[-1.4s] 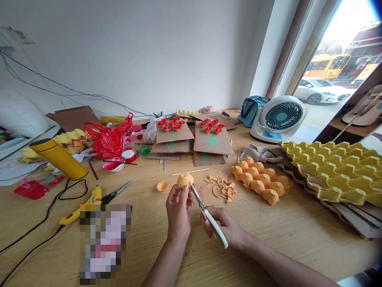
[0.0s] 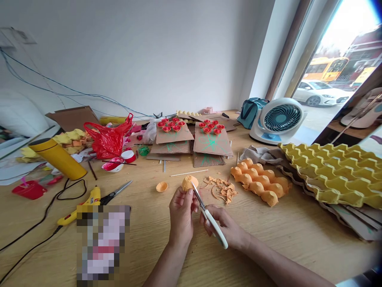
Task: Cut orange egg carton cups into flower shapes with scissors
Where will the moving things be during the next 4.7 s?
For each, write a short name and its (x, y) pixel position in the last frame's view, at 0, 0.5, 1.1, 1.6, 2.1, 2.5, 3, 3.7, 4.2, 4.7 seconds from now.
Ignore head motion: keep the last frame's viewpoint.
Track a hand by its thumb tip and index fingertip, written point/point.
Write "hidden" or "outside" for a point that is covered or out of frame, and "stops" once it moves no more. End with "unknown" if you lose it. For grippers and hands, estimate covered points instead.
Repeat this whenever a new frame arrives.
orange egg carton cup: (190, 183) (190, 183) (189, 182) (179, 180) (184, 181) (185, 180) (186, 182) stops
left hand: (195, 188)/(193, 194) (194, 188)/(193, 193) (193, 187)/(193, 193) (179, 185)/(179, 190) (183, 186)/(184, 189) (188, 186)/(186, 190) (190, 187)/(189, 190) (192, 189)/(190, 191) (191, 188)/(190, 191) (200, 190)/(195, 196)
right hand: (201, 220)/(208, 231) (201, 219)/(209, 226) (200, 219)/(210, 227) (199, 224)/(206, 232) (201, 220)/(205, 230) (199, 222)/(204, 228) (202, 224)/(200, 227) (202, 221)/(205, 229) stops

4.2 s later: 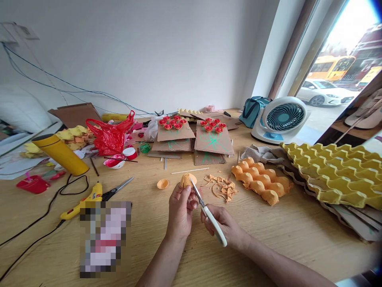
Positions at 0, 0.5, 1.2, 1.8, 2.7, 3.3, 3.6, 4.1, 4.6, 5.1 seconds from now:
white-handled scissors: (207, 210) (204, 211) (204, 209) (205, 210) (207, 213) (208, 211) (208, 212) (206, 213) (211, 216) (212, 216)
orange egg carton cup: (189, 181) (187, 181) (186, 179) (182, 180) (185, 179) (190, 181) (190, 181) (189, 181) (198, 187) (201, 189)
left hand: (192, 185)/(191, 188) (200, 187)/(196, 194) (192, 185)/(191, 188) (180, 183)/(183, 185) (192, 185)/(189, 188) (195, 187)/(194, 191) (195, 187)/(194, 191) (195, 186)/(193, 190) (201, 200)/(199, 198) (202, 202)/(201, 200)

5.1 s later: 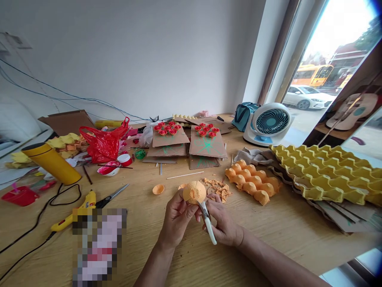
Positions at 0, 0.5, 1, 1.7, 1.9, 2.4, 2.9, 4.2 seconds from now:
orange egg carton cup: (195, 192) (189, 186) (189, 186) stops
left hand: (196, 204)/(196, 203) (192, 197)/(191, 195) (191, 195)/(191, 196) (189, 192)/(188, 195) stops

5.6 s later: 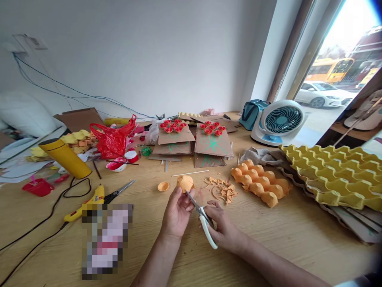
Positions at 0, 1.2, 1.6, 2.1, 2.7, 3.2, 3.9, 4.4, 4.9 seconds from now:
white-handled scissors: (202, 217) (206, 214) (206, 214) (206, 213) (207, 211) (206, 213) (206, 211) (205, 211) (214, 197)
orange egg carton cup: (185, 183) (189, 182) (191, 183) (192, 183) (193, 183) (191, 183) (189, 182) (186, 181) (167, 175)
left hand: (182, 187)/(185, 189) (191, 188)/(190, 191) (194, 190)/(191, 192) (194, 191)/(192, 191) (193, 192)/(194, 189) (193, 190)/(192, 189) (191, 188)/(191, 189) (187, 187)/(187, 186) (168, 181)/(168, 182)
right hand: (202, 224)/(208, 227) (203, 222)/(208, 226) (203, 221)/(208, 224) (204, 220)/(207, 222) (206, 219)/(211, 221) (204, 217)/(210, 223) (203, 216)/(213, 225) (202, 217)/(213, 226) (210, 205)/(212, 214)

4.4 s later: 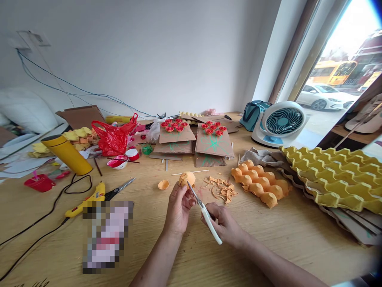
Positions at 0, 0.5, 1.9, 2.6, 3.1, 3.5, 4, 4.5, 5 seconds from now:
white-handled scissors: (204, 210) (214, 196) (203, 206) (207, 198) (208, 197) (208, 198) stops
orange egg carton cup: (187, 179) (168, 173) (184, 183) stops
orange egg carton cup: (164, 185) hidden (165, 183) (193, 188) (197, 190) (199, 193) stops
left hand: (187, 185)/(187, 184) (169, 179)/(168, 180) (165, 187)/(167, 186) (193, 187)/(191, 186) (197, 189)/(195, 188) (199, 191)/(198, 190) (200, 193)/(199, 192) (200, 193)/(200, 194) (199, 194)/(200, 195)
right hand: (201, 216)/(212, 225) (209, 204)/(211, 212) (204, 214)/(211, 218) (209, 205)/(214, 204) (209, 206)/(213, 200) (208, 209)/(213, 198) (207, 210)/(212, 200) (207, 211)/(213, 202) (208, 214)/(215, 206)

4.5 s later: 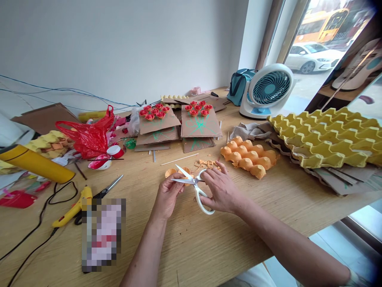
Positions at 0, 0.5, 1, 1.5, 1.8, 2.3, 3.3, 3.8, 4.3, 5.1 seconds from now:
right hand: (197, 195)/(202, 185) (197, 198)/(203, 190) (197, 198)/(204, 192) (198, 197)/(205, 194) (198, 194)/(205, 194) (198, 187)/(209, 190) (201, 194)/(206, 194) (200, 196)/(202, 189) (200, 197)/(203, 191) (197, 196)/(207, 196)

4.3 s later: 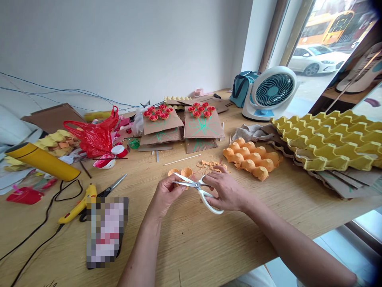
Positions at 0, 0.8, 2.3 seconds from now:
left hand: (188, 185)/(188, 184) (187, 185)/(187, 183) (183, 177)/(181, 176)

